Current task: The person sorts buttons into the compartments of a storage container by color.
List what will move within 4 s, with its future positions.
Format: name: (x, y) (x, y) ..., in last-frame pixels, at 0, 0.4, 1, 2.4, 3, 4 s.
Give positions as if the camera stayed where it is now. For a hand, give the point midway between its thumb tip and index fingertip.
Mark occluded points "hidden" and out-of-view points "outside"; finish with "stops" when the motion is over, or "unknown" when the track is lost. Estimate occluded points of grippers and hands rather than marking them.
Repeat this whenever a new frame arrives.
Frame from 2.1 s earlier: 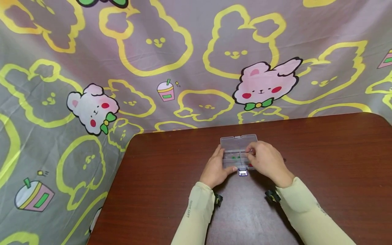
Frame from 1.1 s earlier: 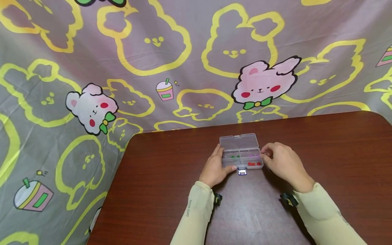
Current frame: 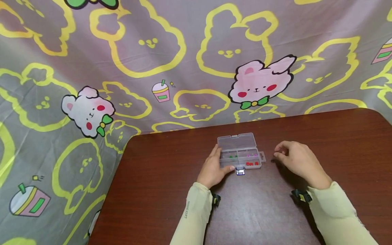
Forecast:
right hand: (275, 154) (279, 156) (282, 158) (283, 160) (284, 161) (281, 159)

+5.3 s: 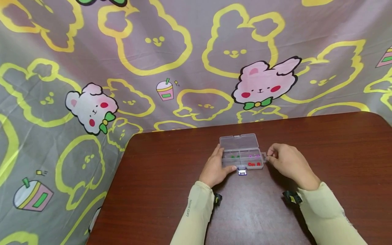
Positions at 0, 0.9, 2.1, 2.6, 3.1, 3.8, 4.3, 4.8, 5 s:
right hand: (269, 158) (256, 161) (244, 161) (240, 162) (239, 162) (239, 163) (240, 163) (246, 162) (249, 162)

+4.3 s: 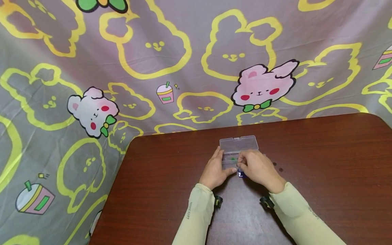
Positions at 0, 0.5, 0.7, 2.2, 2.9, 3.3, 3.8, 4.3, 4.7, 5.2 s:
right hand: (240, 165) (245, 163) (249, 163) (268, 158) (272, 162) (273, 164) (274, 167) stops

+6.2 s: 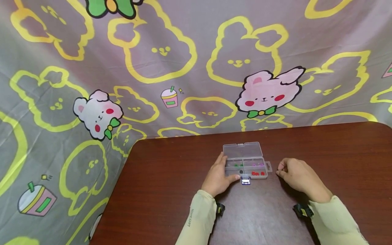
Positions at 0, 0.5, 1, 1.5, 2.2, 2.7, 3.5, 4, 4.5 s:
small black button: (277, 170) (276, 169) (273, 166) (266, 166) (254, 167) (247, 168) hidden hidden hidden
right hand: (279, 173) (278, 171) (276, 170) (267, 169) (255, 170) (249, 171) (242, 172) (238, 171) (238, 171)

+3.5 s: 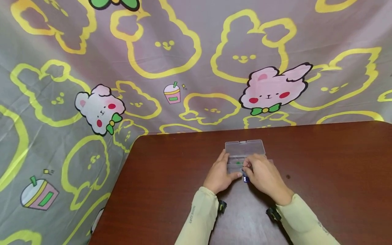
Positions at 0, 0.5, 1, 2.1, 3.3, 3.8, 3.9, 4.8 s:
right hand: (245, 170) (241, 169) (240, 169) (241, 169) (266, 168) (275, 169) (277, 170) (290, 178)

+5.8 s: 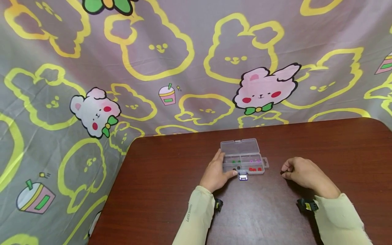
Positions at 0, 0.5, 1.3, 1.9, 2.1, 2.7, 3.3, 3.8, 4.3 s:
small black button: (282, 173) (282, 172) (281, 171) (281, 167) (279, 165) (267, 162) (258, 163) (249, 163) (244, 162)
right hand: (284, 175) (284, 174) (283, 172) (282, 170) (280, 168) (270, 166) (260, 166) (251, 164) (246, 164)

